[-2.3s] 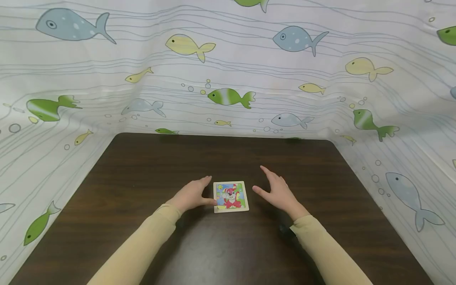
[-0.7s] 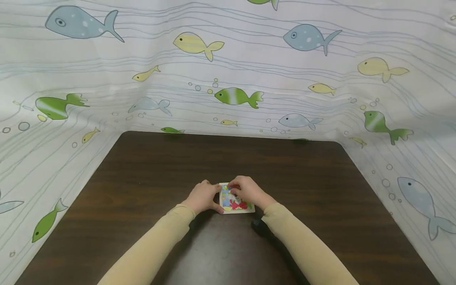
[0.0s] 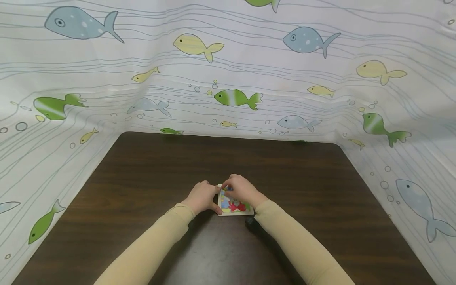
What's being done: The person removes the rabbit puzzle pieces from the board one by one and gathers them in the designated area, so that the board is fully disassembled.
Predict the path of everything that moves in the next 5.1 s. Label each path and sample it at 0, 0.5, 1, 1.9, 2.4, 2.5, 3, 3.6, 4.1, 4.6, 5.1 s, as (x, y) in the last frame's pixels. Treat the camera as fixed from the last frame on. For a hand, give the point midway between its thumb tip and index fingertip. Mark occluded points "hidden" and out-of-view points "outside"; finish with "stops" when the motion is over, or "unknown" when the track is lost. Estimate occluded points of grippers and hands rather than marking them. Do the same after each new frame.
light blue puzzle piece with yellow sun: (224, 191) (225, 191) (225, 190) (225, 190) (225, 190) (224, 189) (225, 189) (225, 190) (229, 187) (240, 187) (250, 189)
right hand: (219, 194) (219, 194) (218, 193) (218, 193) (218, 192) (218, 192) (218, 193) (219, 187) (224, 183) (235, 184) (246, 184)

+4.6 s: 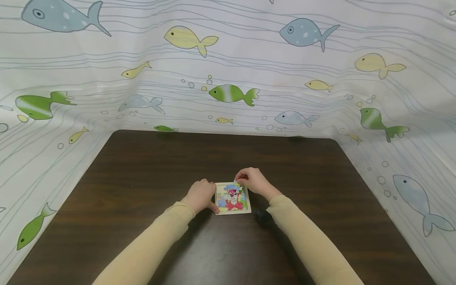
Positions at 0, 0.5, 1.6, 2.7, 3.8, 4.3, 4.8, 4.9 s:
light blue puzzle piece with yellow sun: (237, 185) (247, 187) (255, 187) (254, 187) hidden hidden (255, 188) (255, 188)
right hand: (232, 182) (243, 182) (250, 183) (250, 182) (232, 184) (220, 197) stops

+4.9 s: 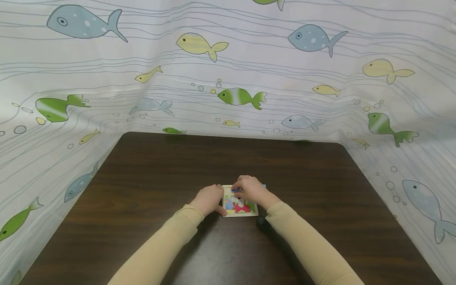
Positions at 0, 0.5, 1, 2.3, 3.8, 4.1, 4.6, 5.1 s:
blue puzzle piece with red ear pattern: (237, 191) (237, 190) (236, 191) (238, 190) (238, 190) (239, 190) (246, 190) (259, 188)
right hand: (229, 195) (229, 195) (229, 195) (229, 193) (233, 189) (234, 188) (242, 187) (255, 184)

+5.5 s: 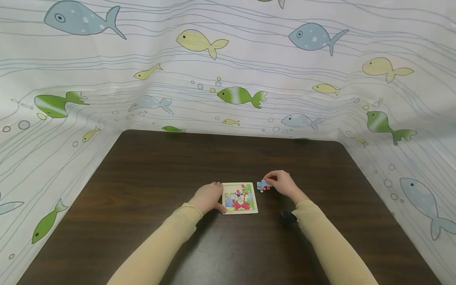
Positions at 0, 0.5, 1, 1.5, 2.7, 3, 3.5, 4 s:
blue puzzle piece with red ear pattern: (266, 184) (274, 185) (276, 186) (276, 187) hidden hidden (279, 187) (279, 187)
right hand: (263, 182) (271, 183) (273, 184) (273, 185) (250, 187) (246, 190) (242, 191) (241, 192)

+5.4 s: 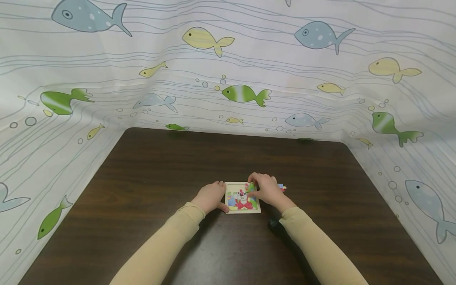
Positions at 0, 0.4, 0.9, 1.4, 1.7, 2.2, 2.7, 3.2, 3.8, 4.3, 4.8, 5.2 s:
green puzzle piece with red tip: (252, 188) (251, 187) (251, 187) (253, 187) (257, 186) (266, 187) (279, 186) (289, 188) stops
right hand: (244, 191) (246, 186) (247, 185) (249, 183) (254, 183) (264, 183) (279, 183) (288, 185) (292, 185) stops

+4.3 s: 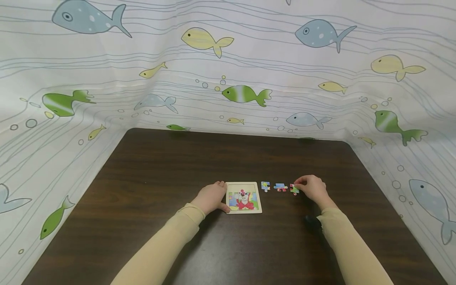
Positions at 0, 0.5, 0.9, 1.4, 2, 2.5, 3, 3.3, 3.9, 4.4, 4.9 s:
right hand: (293, 187) (293, 187) (293, 187) (290, 184) (273, 182) (260, 185) (248, 190) (242, 191) (234, 196) (232, 199) (231, 200)

